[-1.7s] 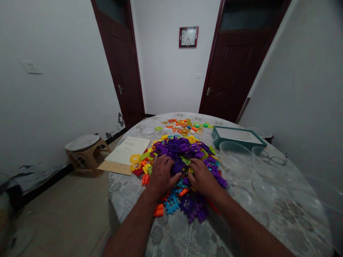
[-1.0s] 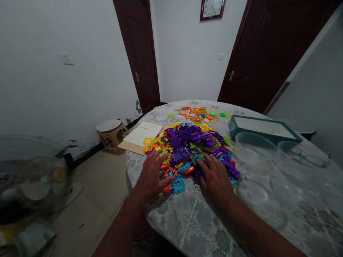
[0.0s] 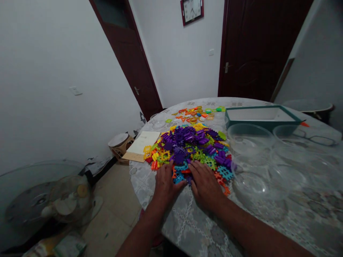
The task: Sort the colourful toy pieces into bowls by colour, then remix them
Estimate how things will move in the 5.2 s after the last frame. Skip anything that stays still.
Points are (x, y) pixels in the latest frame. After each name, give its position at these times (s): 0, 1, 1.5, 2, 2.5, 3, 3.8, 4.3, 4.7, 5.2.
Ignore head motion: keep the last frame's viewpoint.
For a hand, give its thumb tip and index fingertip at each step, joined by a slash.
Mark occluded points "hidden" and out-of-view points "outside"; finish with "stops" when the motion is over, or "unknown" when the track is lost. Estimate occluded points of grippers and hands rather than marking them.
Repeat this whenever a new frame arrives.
handful of toy pieces: (181, 175) (181, 171) (182, 165) (177, 144) (180, 150) (183, 153) (185, 154) (185, 153) (184, 151) (188, 153)
yellow square toy piece: hidden hidden hidden (187, 138) (191, 141) (200, 145) (203, 146) (205, 144) (204, 144) (246, 129)
left hand: (183, 180)/(173, 160) (180, 175)/(180, 160) (180, 167)/(177, 156) (171, 139)/(179, 138) (173, 142)/(183, 142) (179, 144)/(188, 145) (184, 145)/(189, 147) (186, 144)/(192, 147) (188, 144)/(193, 150) (188, 143)/(197, 144)
right hand: (194, 179)/(188, 166) (190, 181)/(187, 164) (197, 176)/(193, 159) (198, 178)/(190, 163) (194, 173)/(193, 161) unknown

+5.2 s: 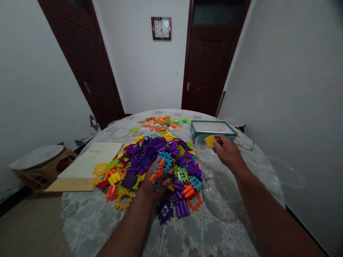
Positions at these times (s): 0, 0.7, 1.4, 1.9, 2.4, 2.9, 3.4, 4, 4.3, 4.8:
handful of toy pieces: (161, 170) (166, 175) (169, 176) (168, 175) (165, 175) (161, 176) (163, 176) (169, 176) (166, 174) (165, 174)
yellow square toy piece: (210, 141) hidden hidden hidden (205, 150) stops
blue toy frame piece: hidden (172, 160) (181, 157) (188, 156) (274, 152) hidden hidden (268, 171) stops
clear plastic bowl: (265, 176) (265, 176) (265, 176) (265, 176) (265, 176) (272, 175) (268, 172) (263, 169) stops
left hand: (161, 158)/(171, 158) (168, 161)/(177, 166) (169, 162)/(180, 168) (169, 162)/(176, 167) unknown
right hand: (215, 143)/(212, 138) (187, 160)/(182, 158) (184, 160)/(188, 164) (194, 160)/(193, 165) (281, 159)/(280, 158) (263, 167)/(262, 166) (255, 165)/(250, 164) (234, 165)/(227, 160) (214, 158)/(209, 153) (201, 155)/(200, 157)

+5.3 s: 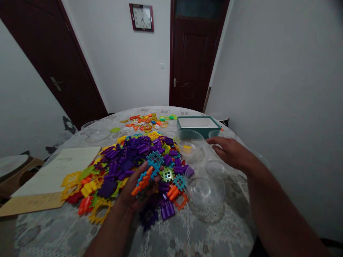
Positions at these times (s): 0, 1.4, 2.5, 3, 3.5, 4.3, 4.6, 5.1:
handful of toy pieces: (146, 177) (146, 180) (152, 180) (151, 182) (155, 186) (153, 188) (158, 188) (161, 201)
blue lattice toy piece: (155, 159) (155, 161) (160, 162) (159, 163) (166, 167) (245, 165) stops
blue lattice toy piece: hidden hidden hidden hidden hidden (164, 175) (167, 176) (172, 180)
left hand: (150, 164)/(159, 167) (150, 168)/(159, 166) (157, 168)/(162, 173) (156, 167)/(161, 172) (159, 169)/(168, 177) (162, 170)/(169, 167) (163, 169)/(172, 170) (170, 176)/(174, 180)
right hand: (213, 148)/(206, 144) (247, 164)/(242, 154) (228, 146)/(225, 142) (219, 144)/(219, 147) (179, 170)/(173, 156) (249, 153)/(244, 148) (224, 154)/(217, 149) (179, 185)/(172, 176)

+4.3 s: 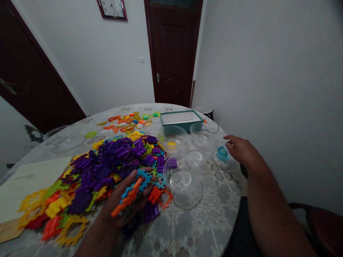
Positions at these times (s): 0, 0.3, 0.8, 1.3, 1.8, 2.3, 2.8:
handful of toy pieces: (131, 195) (136, 195) (141, 207) (133, 201) (139, 192) (142, 191) (146, 196)
blue lattice toy piece: (145, 178) (147, 179) (153, 182) (205, 140) (225, 155) stops
left hand: (140, 174)/(149, 170) (141, 173)/(152, 171) (149, 180)/(155, 182) (145, 176)/(151, 173) (145, 171)/(151, 173) unknown
right hand: (228, 143)/(224, 139) (202, 148)/(197, 144) (158, 187)/(150, 179) (210, 142)/(204, 136) (174, 183)/(164, 172) (151, 209)/(138, 192) (156, 203)/(146, 192)

